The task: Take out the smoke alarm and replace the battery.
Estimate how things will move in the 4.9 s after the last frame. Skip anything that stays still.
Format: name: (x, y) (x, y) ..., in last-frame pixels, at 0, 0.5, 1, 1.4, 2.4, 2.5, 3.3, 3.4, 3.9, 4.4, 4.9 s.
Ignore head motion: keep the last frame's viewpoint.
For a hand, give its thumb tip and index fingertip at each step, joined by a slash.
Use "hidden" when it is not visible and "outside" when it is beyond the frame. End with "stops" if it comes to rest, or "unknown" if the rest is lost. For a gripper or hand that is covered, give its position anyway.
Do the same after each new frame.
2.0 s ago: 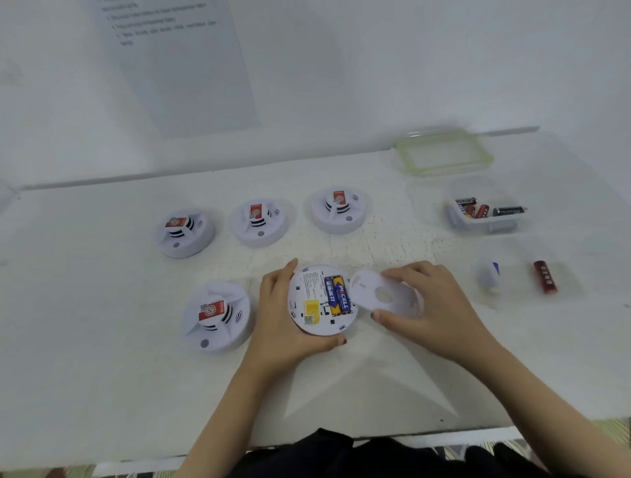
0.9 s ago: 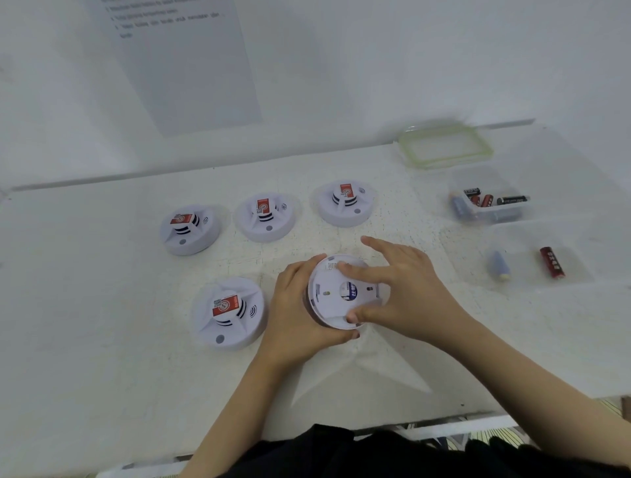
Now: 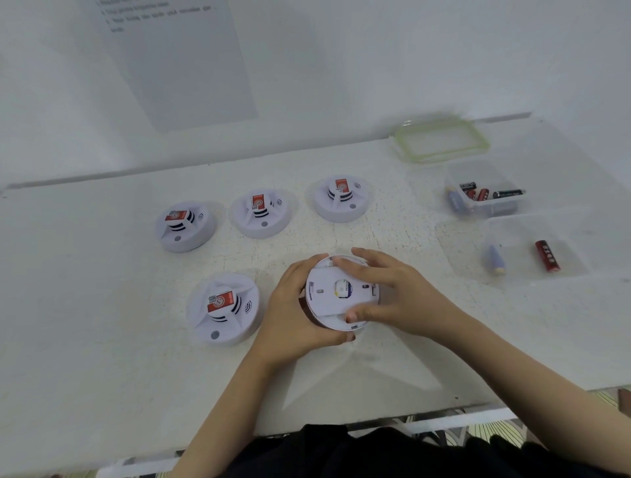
white round smoke alarm: (340, 293) (343, 292) (344, 290) (343, 286) (356, 266) (355, 268) (356, 272) stops
left hand: (357, 333)/(339, 256) (360, 332)/(344, 253) (362, 332)/(346, 254) (360, 324)/(334, 254) (373, 302)/(343, 240) (373, 303)/(339, 243) stops
right hand: (339, 317)/(331, 258) (346, 312)/(338, 253) (345, 309)/(353, 268) (342, 302)/(355, 269) (372, 271)/(365, 228) (361, 292)/(364, 231) (363, 300)/(362, 239) (363, 301)/(362, 238) (363, 301)/(362, 240) (367, 293)/(366, 237) (372, 283)/(365, 237)

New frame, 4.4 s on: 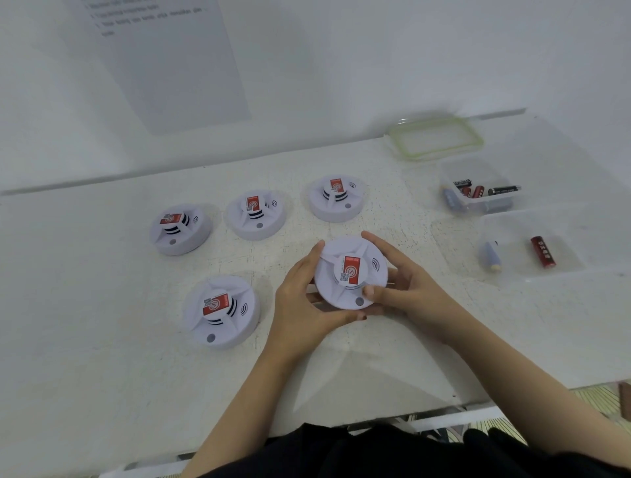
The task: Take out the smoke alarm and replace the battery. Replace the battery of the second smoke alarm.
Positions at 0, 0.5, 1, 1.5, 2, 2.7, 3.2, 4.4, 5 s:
white round smoke alarm: (351, 273) (352, 273) (352, 273) (352, 273) (353, 273) (352, 273) (352, 275) (354, 279) (354, 261)
white round smoke alarm: (220, 310) (220, 310) (220, 310) (220, 310) (220, 310) (220, 310) (220, 310) (220, 310) (230, 298)
left hand: (368, 307)/(328, 246) (367, 306)/(330, 244) (369, 308)/(329, 242) (367, 308)/(331, 244) (367, 309)/(334, 243) (367, 307)/(331, 246) (359, 315)/(346, 251) (281, 305)/(254, 264) (249, 320)/(222, 261)
right hand: (362, 293)/(360, 237) (367, 282)/(360, 237) (367, 282)/(362, 237) (369, 283)/(361, 238) (368, 284)/(361, 239) (368, 282)/(361, 237) (363, 305)/(364, 241) (342, 265)/(330, 251) (280, 330)/(268, 285)

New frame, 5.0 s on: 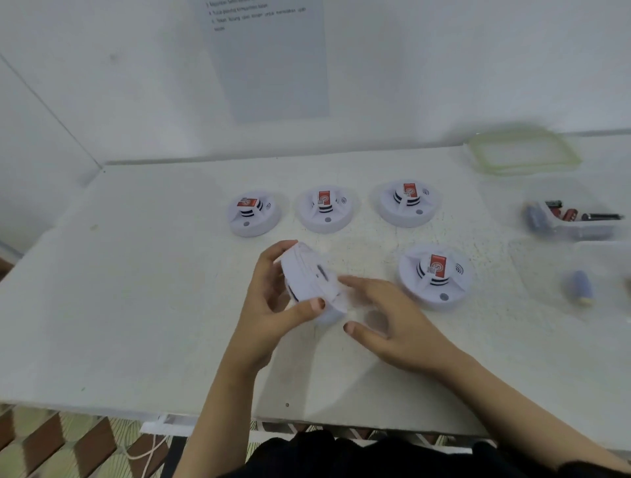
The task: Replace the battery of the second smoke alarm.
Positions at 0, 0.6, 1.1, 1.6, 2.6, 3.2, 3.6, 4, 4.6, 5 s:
white round smoke alarm: (313, 283) (356, 269) (355, 262) (358, 269) (381, 297) (382, 300) (368, 300) (282, 278) (410, 253) (506, 245)
white mounting plate: (320, 275) (357, 264) (355, 258) (358, 266) (379, 290) (379, 298) (370, 293) (364, 313) (365, 325) (365, 325)
blue and red battery: hidden hidden hidden hidden hidden hidden hidden (301, 272) (429, 252) (517, 249)
blue and red battery: hidden hidden hidden hidden hidden hidden hidden (290, 273) (413, 252) (496, 249)
left hand: (323, 307)/(300, 247) (342, 299)/(331, 247) (356, 303)/(333, 237) (372, 314)/(343, 239) (385, 338)/(375, 259) (382, 345)/(372, 266) (370, 342)/(357, 265) (307, 309)/(272, 252) (423, 299)/(379, 219) (515, 302)/(461, 203)
right hand: (346, 323)/(337, 278) (365, 315)/(380, 244) (381, 297)/(388, 241) (385, 283)/(380, 233) (396, 320)/(365, 260) (398, 325)/(362, 263) (389, 318)/(366, 270) (378, 336)/(361, 297) (438, 259)/(427, 220) (518, 262)/(504, 223)

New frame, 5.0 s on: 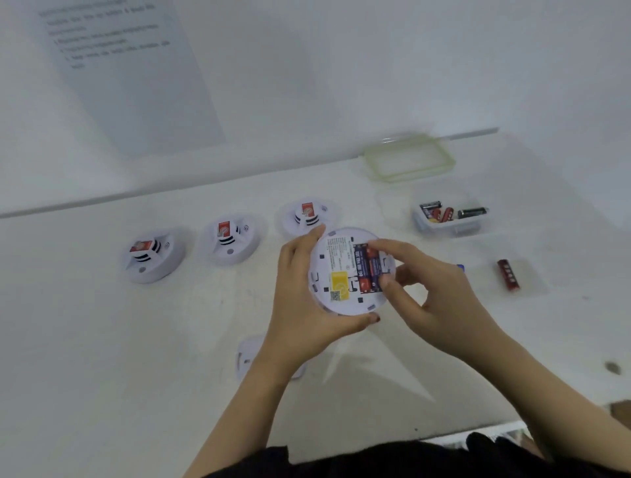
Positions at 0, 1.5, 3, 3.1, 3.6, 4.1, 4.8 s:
white round smoke alarm: (351, 271) (467, 227) (488, 229) (484, 228) (452, 208) (441, 197) (438, 195)
blue and red battery: (374, 267) (496, 278) (466, 290) stops
blue and red battery: (362, 268) (461, 226) (481, 235) (481, 237) (506, 252) (507, 290) (507, 290)
black Eveready battery: hidden hidden hidden hidden hidden (472, 210) (482, 164)
left hand: (381, 317)/(329, 227) (497, 264)/(447, 191) (523, 259)/(472, 195) (521, 253)/(465, 195) (479, 240)/(430, 177) (471, 223)/(416, 171) (468, 218)/(412, 170)
right hand: (383, 277)/(366, 242) (520, 257)/(509, 246) (520, 247)/(491, 228) (516, 246)/(488, 225) (528, 251)/(508, 244) (494, 193)/(475, 196) (491, 164)/(494, 159)

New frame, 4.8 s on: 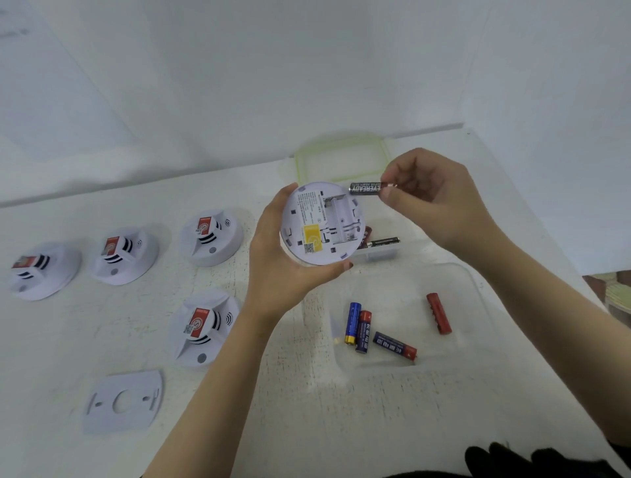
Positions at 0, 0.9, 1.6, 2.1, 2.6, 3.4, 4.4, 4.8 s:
white round smoke alarm: (321, 224) (333, 229) (328, 225) (319, 224) (319, 220) (323, 229) (246, 296) (121, 330)
black Eveready battery: (370, 188) (360, 222) (353, 219) (342, 217) (340, 214) (346, 213) (275, 278) (138, 321)
black Eveready battery: (384, 241) (384, 241) (384, 241) (384, 241) (380, 230) (338, 227) (245, 305) (108, 335)
left hand: (349, 256)/(298, 190) (364, 265)/(317, 195) (360, 257)/(305, 195) (348, 255)/(301, 192) (347, 253)/(303, 188) (356, 265)/(311, 199) (282, 336)/(214, 249) (149, 378)/(87, 288)
right hand: (382, 190)/(382, 184) (361, 205)/(354, 199) (363, 207)/(345, 188) (373, 204)/(352, 190) (379, 232)/(368, 230) (351, 230)/(344, 229) (268, 314)/(264, 235) (159, 347)/(149, 272)

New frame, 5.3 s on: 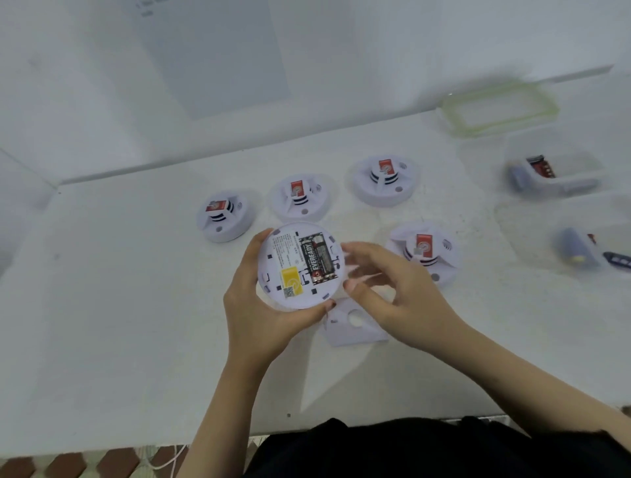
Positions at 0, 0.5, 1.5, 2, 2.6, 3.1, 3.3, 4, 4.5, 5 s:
white round smoke alarm: (302, 266) (268, 284) (283, 287) (294, 287) (303, 286) (316, 281) (319, 281) (323, 282) (319, 283) (313, 265)
white mounting plate: (356, 321) (356, 322) (286, 290) (292, 285) (302, 285) (318, 277) (324, 275) (325, 275) (322, 275) (325, 256)
black Eveready battery: (324, 255) (289, 276) hidden hidden hidden hidden hidden hidden hidden hidden
black Eveready battery: (313, 260) (275, 280) hidden hidden hidden hidden hidden hidden hidden hidden
left hand: (335, 301)/(289, 235) (298, 318)/(268, 258) (305, 322)/(268, 253) (311, 331)/(278, 249) (313, 334)/(292, 247) (332, 329)/(310, 239) (341, 329)/(311, 236) (340, 329)/(313, 243) (336, 331)/(307, 243) (343, 307)/(299, 223)
right hand: (345, 281)/(335, 245) (345, 345)/(334, 283) (284, 315)/(272, 261) (290, 312)/(277, 251) (307, 314)/(291, 244) (314, 310)/(320, 245) (318, 308)/(329, 247) (314, 310)/(333, 245) (315, 309)/(332, 253) (313, 277)/(317, 235)

